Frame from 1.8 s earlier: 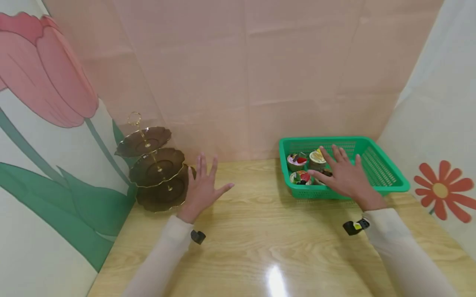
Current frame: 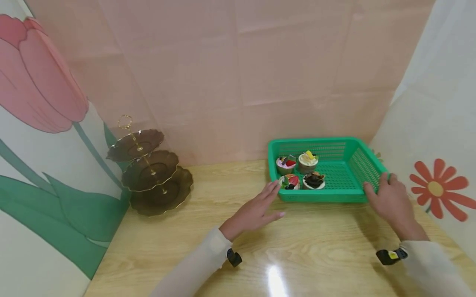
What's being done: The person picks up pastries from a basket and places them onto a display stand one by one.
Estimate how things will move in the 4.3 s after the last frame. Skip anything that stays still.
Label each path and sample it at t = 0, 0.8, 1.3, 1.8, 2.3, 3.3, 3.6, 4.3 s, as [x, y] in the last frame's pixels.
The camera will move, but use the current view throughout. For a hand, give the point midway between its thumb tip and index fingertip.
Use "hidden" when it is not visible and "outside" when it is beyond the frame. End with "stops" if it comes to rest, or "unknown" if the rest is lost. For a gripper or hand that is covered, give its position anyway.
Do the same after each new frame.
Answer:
green plastic basket: [327, 170] [296, 179] [280, 182] stops
mixed fruit cupcake: [290, 183] [290, 183] [290, 183] [290, 183] [290, 183] [290, 183] [290, 183] [255, 197]
left hand: [290, 199] [258, 211] [239, 216] [238, 214] [239, 207] [252, 198] [253, 202] [254, 202]
right hand: [386, 178] [353, 188] [335, 192] [335, 192] [337, 188] [326, 175] stops

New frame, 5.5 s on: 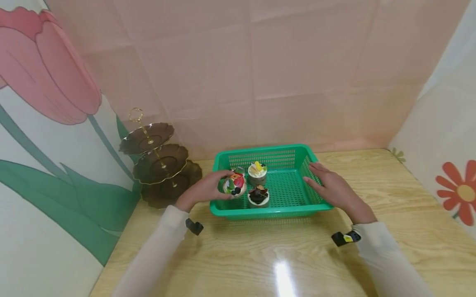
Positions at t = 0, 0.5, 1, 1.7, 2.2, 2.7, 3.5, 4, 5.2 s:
mixed fruit cupcake: [234, 186] [225, 178] [209, 165] [183, 144] [166, 130] [158, 129] [151, 132] stops
left hand: [243, 187] [235, 178] [218, 164] [192, 144] [178, 131] [170, 128] [160, 133] [161, 135] [205, 155]

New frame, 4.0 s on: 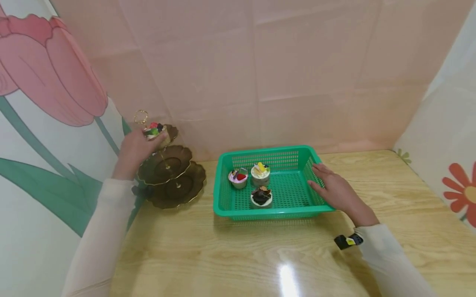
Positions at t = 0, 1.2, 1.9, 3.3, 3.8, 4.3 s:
left hand: [165, 136] [208, 156] [241, 168] [248, 179] [248, 180] [249, 176]

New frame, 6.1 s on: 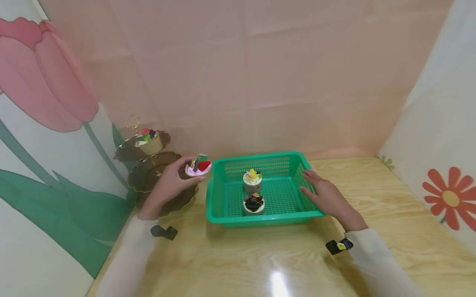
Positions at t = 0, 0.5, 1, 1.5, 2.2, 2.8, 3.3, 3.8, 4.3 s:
pink frosted strawberry cupcake: [199, 168] [179, 171] [153, 168] [128, 158] [118, 146] [124, 144] stops
left hand: [210, 168] [189, 172] [161, 166] [137, 157] [125, 144] [131, 141] [132, 142] [136, 145] [130, 142]

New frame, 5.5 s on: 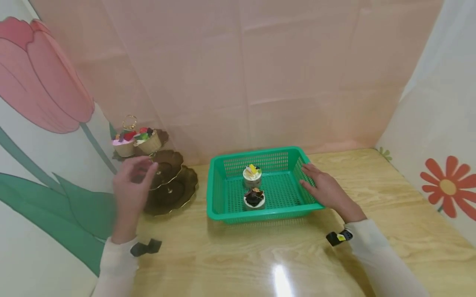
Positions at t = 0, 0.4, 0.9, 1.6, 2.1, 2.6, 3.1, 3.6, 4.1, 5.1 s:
chocolate topped cupcake: [254, 199] [254, 199] [254, 199] [254, 199] [255, 198] [254, 199] [253, 196] [249, 187] [237, 177] [202, 167]
left hand: [162, 162] [218, 179] [250, 188] [260, 197] [261, 200] [261, 201] [261, 198] [257, 186] [245, 176] [210, 166]

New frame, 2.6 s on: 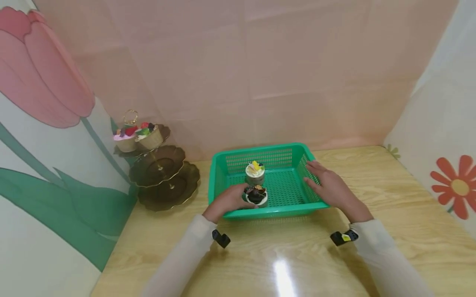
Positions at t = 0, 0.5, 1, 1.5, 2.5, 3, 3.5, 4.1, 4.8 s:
chocolate topped cupcake: [257, 196] [255, 194] [252, 185] [239, 175] [204, 163] [189, 162] [175, 160] [166, 161] [164, 163]
left hand: [264, 199] [264, 196] [260, 184] [248, 173] [212, 163] [195, 160] [181, 160] [173, 159] [172, 164]

